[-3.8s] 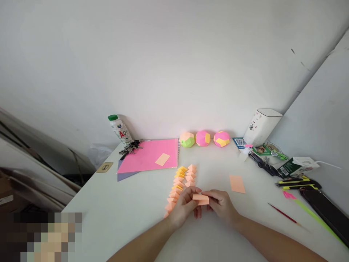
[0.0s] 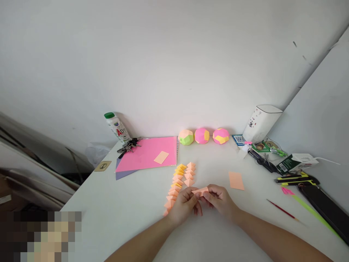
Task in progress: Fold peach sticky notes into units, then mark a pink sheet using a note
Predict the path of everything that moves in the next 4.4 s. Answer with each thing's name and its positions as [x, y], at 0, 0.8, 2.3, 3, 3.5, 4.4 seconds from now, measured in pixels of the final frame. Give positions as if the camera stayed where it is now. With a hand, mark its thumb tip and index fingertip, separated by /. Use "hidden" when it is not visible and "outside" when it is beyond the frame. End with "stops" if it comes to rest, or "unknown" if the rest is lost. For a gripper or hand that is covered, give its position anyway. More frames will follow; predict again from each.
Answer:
peach sticky note: [201, 191] [200, 192] [203, 190] [200, 188] [202, 188] [205, 203]
left hand: [202, 192]/[202, 196] [204, 195]/[202, 202] [201, 197]/[196, 199] [200, 191]/[189, 193] [199, 191]/[194, 191] [201, 193]/[200, 197]
right hand: [204, 192]/[208, 201] [204, 194]/[209, 202] [207, 194]/[210, 200] [210, 195]/[215, 198] [207, 193]/[204, 186] [204, 196]/[206, 201]

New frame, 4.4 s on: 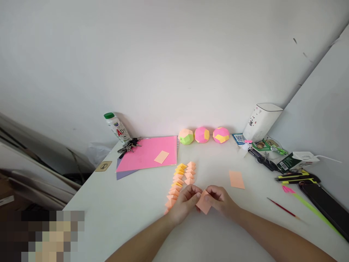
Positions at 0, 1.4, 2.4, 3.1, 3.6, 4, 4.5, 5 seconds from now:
peach sticky note: [205, 202] [204, 197] [203, 189] [202, 195] [201, 192] stops
left hand: [201, 192]/[200, 196] [203, 196]/[207, 192] [200, 190]/[198, 183] [200, 189]/[198, 202] [199, 187]/[202, 200] stops

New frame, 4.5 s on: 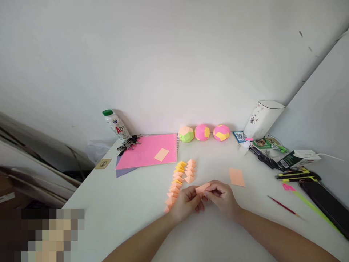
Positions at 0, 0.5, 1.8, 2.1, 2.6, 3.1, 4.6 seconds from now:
left hand: [205, 192]/[205, 197] [205, 193]/[205, 198] [201, 189]/[203, 193] [204, 191]/[204, 198] [204, 199]/[204, 200] [204, 194]/[200, 197] [199, 186]/[188, 188]
right hand: [205, 191]/[207, 196] [206, 192]/[208, 196] [205, 188]/[206, 198] [205, 189]/[205, 198] [204, 197]/[203, 200] [212, 187]/[213, 190] [210, 187]/[214, 192]

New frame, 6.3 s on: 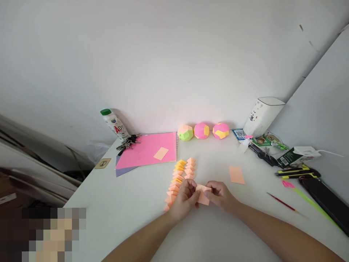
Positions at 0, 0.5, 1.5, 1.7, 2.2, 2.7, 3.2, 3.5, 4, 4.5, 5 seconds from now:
left hand: [201, 188]/[196, 188] [202, 192]/[205, 185] [204, 191]/[205, 201] [203, 191]/[205, 201] [203, 192]/[204, 202] [203, 190]/[204, 189] [204, 191]/[202, 185] [203, 190]/[203, 186] [202, 189]/[200, 187] [203, 188]/[200, 191] [200, 186]/[196, 190]
right hand: [204, 193]/[212, 197] [205, 189]/[209, 196] [204, 189]/[204, 190] [204, 189]/[205, 192] [204, 190]/[206, 193] [208, 183]/[208, 191] [205, 187]/[203, 189] [205, 188]/[201, 188] [204, 189]/[202, 191] stops

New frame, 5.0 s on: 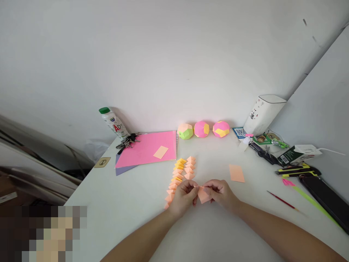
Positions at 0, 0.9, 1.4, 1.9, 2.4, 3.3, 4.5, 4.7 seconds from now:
left hand: [200, 184]/[196, 189] [202, 187]/[199, 190] [202, 195]/[199, 196] [199, 187]/[195, 190] [201, 188]/[196, 192] [199, 184]/[197, 182] [199, 190]/[201, 180] [200, 190]/[202, 182]
right hand: [204, 188]/[202, 192] [204, 189]/[203, 193] [206, 195]/[209, 198] [209, 184]/[209, 186] [206, 187]/[209, 194] [207, 182]/[204, 185] [203, 189]/[208, 194] [205, 188]/[209, 192]

